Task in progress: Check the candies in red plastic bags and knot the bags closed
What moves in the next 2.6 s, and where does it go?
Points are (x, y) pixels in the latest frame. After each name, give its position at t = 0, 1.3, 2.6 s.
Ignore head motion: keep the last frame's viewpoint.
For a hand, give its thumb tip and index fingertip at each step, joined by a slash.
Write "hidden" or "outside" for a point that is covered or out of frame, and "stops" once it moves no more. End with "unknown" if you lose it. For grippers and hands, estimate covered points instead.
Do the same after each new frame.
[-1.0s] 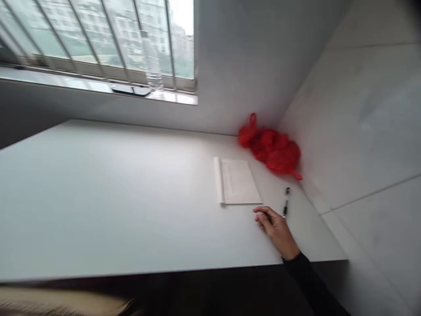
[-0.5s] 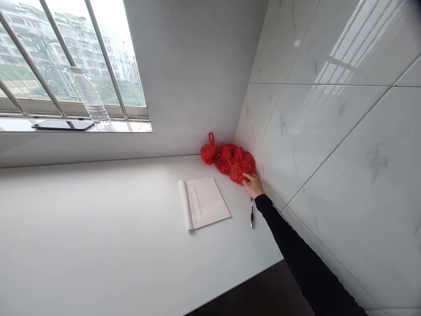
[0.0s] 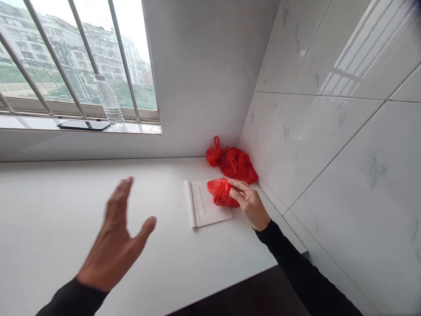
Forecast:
red plastic bag of candies: (222, 192) (206, 237) (202, 244)
left hand: (164, 212)/(152, 181) (189, 232)/(194, 234) (196, 230)/(200, 218)
right hand: (231, 190)/(228, 180) (231, 228)/(224, 224) (224, 237)/(222, 224)

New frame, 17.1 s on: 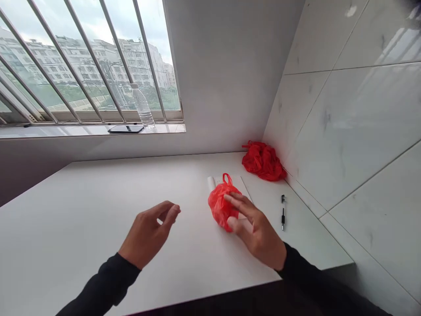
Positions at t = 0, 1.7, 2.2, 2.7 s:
red plastic bag of candies with loop handle: (224, 204) (222, 258) (220, 266) (214, 267)
right hand: (230, 218)/(224, 194) (260, 251)/(260, 239) (274, 238)/(266, 227) (247, 249)/(242, 249)

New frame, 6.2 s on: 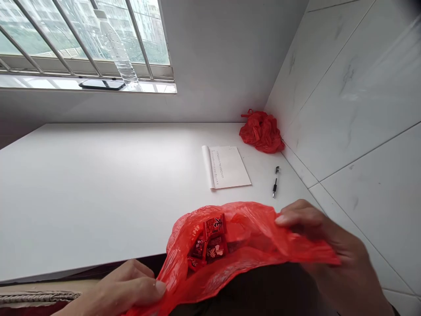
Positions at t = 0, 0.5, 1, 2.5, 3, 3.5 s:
red plastic bag of candies with loop handle: (217, 246) (209, 250) (204, 227) (204, 239) (205, 238) (201, 232)
right hand: (287, 239)/(279, 229) (244, 239)/(234, 245) (250, 179)/(238, 176) (212, 178)/(193, 183) (213, 194)/(214, 204) (235, 199)/(231, 203)

